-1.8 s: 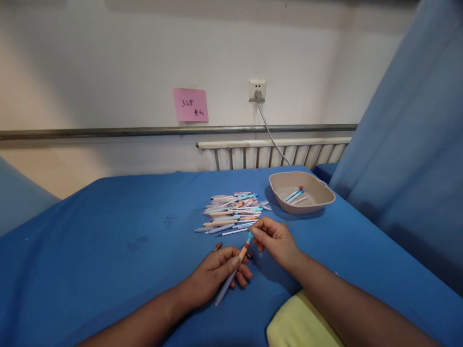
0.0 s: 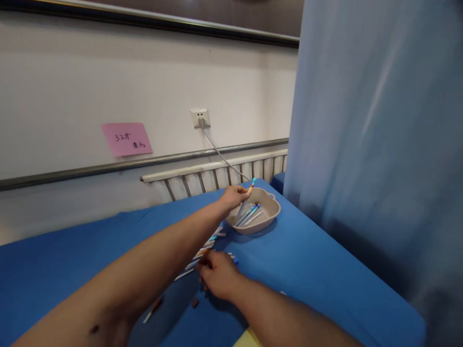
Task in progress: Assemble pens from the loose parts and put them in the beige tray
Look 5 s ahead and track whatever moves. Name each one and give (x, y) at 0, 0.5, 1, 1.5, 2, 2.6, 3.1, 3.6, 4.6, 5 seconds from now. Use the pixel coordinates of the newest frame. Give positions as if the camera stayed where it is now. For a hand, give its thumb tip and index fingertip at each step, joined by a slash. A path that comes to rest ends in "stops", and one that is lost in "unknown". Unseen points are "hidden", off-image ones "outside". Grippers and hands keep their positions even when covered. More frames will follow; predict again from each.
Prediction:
peach and grey pen with teal topper: (246, 198) (251, 212) (253, 212) (255, 212) (254, 223) stops
white ink refill: (187, 273) (187, 273) (187, 273) (187, 273) (187, 273) (187, 273) (188, 277) (188, 289) (217, 258) (213, 261)
pale blue pen grip section: hidden hidden hidden hidden hidden hidden hidden hidden (147, 330) (173, 293)
left hand: (253, 194)/(251, 196) (255, 208)/(252, 206) unknown

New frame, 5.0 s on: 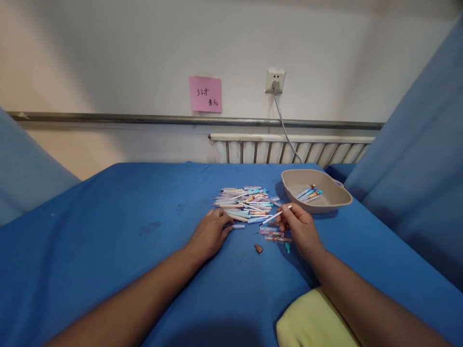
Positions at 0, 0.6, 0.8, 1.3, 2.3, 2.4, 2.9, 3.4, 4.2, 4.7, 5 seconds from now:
white ink refill: (277, 214) (275, 214) (279, 212) (267, 226) (244, 213) (243, 213) (228, 202) (261, 229) (275, 217) (270, 222) (271, 221)
pale blue pen grip section: (237, 227) (244, 224) (245, 225) (249, 245) (240, 234) (240, 235) (226, 224) (252, 239) (241, 250) (236, 233) (236, 233)
left hand: (232, 228)/(235, 226) (239, 227)/(246, 223) (240, 228)/(247, 225) (254, 240)/(258, 243) (245, 231)/(245, 226) (244, 230)/(245, 225) (230, 217)/(230, 213) (257, 245)/(255, 247) (244, 255)/(242, 259) (251, 239)/(244, 242) (251, 239)/(244, 242)
right hand: (283, 206)/(279, 213) (283, 207)/(280, 212) (287, 206)/(283, 212) (274, 214)/(265, 224) (278, 215)/(278, 221) (276, 222)/(277, 228) (269, 236)/(266, 238) (260, 230)/(257, 229) (286, 203)/(285, 214) (282, 209)/(280, 218) (283, 209)/(281, 217)

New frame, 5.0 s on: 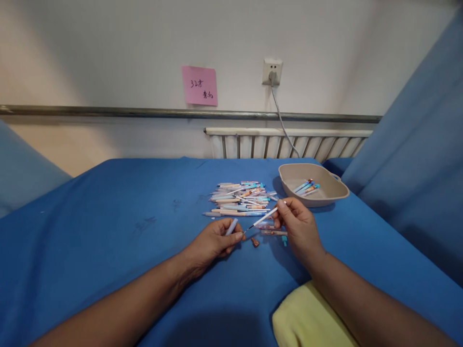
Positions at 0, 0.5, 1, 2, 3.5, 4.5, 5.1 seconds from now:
white ink refill: (267, 215) (258, 223) (256, 230) (265, 214) (259, 224) (255, 227) (239, 211)
pale blue pen grip section: (231, 227) (232, 227) (236, 234) (242, 232) (245, 236) (247, 238) (230, 235)
left hand: (247, 233)/(240, 236) (247, 234)/(240, 237) (250, 237)/(247, 244) (250, 231)/(249, 243) (253, 239)/(251, 250) (252, 236)/(257, 233) (239, 222)/(242, 215)
right hand: (280, 203)/(277, 210) (267, 210)/(270, 218) (260, 215)/(262, 225) (274, 203)/(273, 213) (268, 208)/(268, 219) (267, 216)/(255, 221) (282, 235)/(286, 236)

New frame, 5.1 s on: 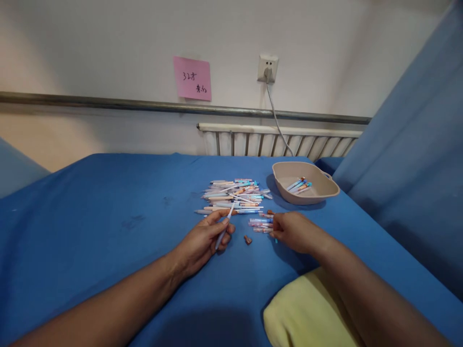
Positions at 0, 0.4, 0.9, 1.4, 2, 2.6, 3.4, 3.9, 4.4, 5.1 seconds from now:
white ink refill: (231, 210) (239, 219) (231, 212) (233, 214) (240, 221) (242, 223) (242, 226) (245, 229) stops
pale blue pen grip section: (222, 234) (233, 227) (223, 228) (225, 227) (233, 228) (234, 231) (235, 233) (236, 237) stops
clear peach patterned pen barrel: (263, 229) (263, 229) (263, 229) (259, 231) (258, 216) (256, 218) (262, 213) (258, 214) (256, 215) (248, 224)
left hand: (232, 221)/(235, 214) (237, 228)/(242, 222) (232, 222)/(235, 215) (234, 224)/(237, 215) (239, 230)/(242, 224) (240, 233)/(243, 227) (241, 235)/(245, 230) (244, 237)/(248, 232) (244, 238)/(249, 235) (244, 241)/(248, 242)
right hand: (274, 234)/(278, 234) (269, 235)/(267, 234) (269, 239)/(269, 241) (273, 235)/(272, 234) (262, 219)/(262, 217) (261, 221)/(256, 220) (267, 202)/(269, 200) (269, 202)/(270, 198) (268, 202)/(270, 199) (256, 219)/(258, 215)

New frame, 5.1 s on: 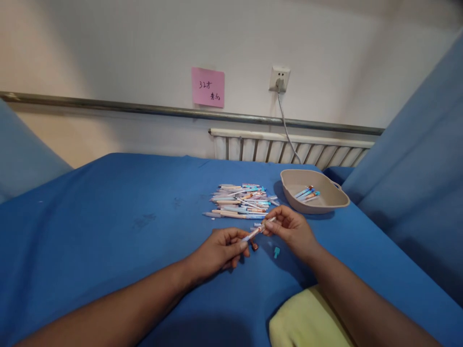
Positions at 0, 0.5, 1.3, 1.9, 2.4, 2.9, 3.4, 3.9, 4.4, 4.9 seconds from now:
white ink refill: (253, 233) (253, 238) (253, 237) (248, 225) (246, 222) (247, 223) (247, 223) (248, 225) hidden hidden
pale blue pen grip section: (245, 240) (244, 244) (244, 243) (242, 231) (240, 227) (241, 229) (241, 229) (242, 231) (237, 242) (238, 244)
clear peach patterned pen barrel: (263, 227) (256, 234) (255, 233) (278, 212) (272, 237) (278, 246) stops
clear pink patterned pen barrel: (268, 228) (268, 228) (268, 228) (268, 228) (268, 228) (268, 228) (259, 232) (263, 221) (255, 235) (257, 235)
left hand: (252, 244)/(255, 246) (253, 248)/(254, 246) (252, 247)/(254, 249) (246, 229)/(245, 233) (245, 227)/(241, 232) (246, 229)/(245, 232) (246, 230)/(245, 232) (246, 232)/(246, 234) (246, 247)/(252, 242) (248, 247)/(253, 247)
right hand: (265, 223)/(267, 220) (268, 228)/(268, 225) (265, 228)/(265, 225) (283, 207)/(283, 207) (274, 227)/(270, 225) (269, 232)/(266, 229) (267, 234)/(266, 234) (273, 220)/(268, 221) (265, 231)/(261, 233) (266, 232)/(260, 234)

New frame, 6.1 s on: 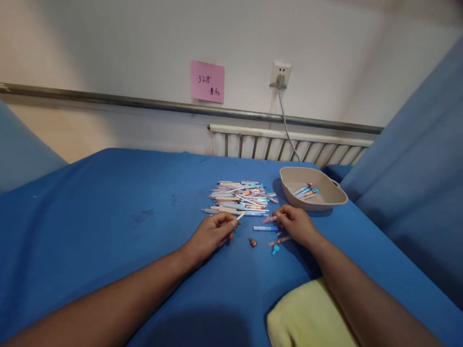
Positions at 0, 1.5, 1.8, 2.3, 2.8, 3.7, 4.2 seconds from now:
white ink refill: (240, 217) (245, 225) (246, 225) hidden hidden hidden hidden
pale blue pen grip section: (235, 222) (240, 229) (239, 230) (235, 241) (235, 239) (241, 233) (237, 245)
clear blue patterned pen barrel: (264, 228) (260, 221) (261, 221) (249, 235) (249, 235) (254, 226) (248, 242)
left hand: (241, 222)/(238, 228) (245, 231)/(244, 238) (244, 230)/(244, 238) (246, 246)/(250, 238) (248, 240)/(252, 244) (246, 235)/(247, 240) (247, 249)/(251, 239)
right hand: (276, 212)/(276, 218) (269, 219)/(268, 226) (269, 219)/(269, 226) (259, 231)/(257, 241) (258, 231)/(256, 236) (261, 234)/(256, 223) (255, 236)/(260, 246)

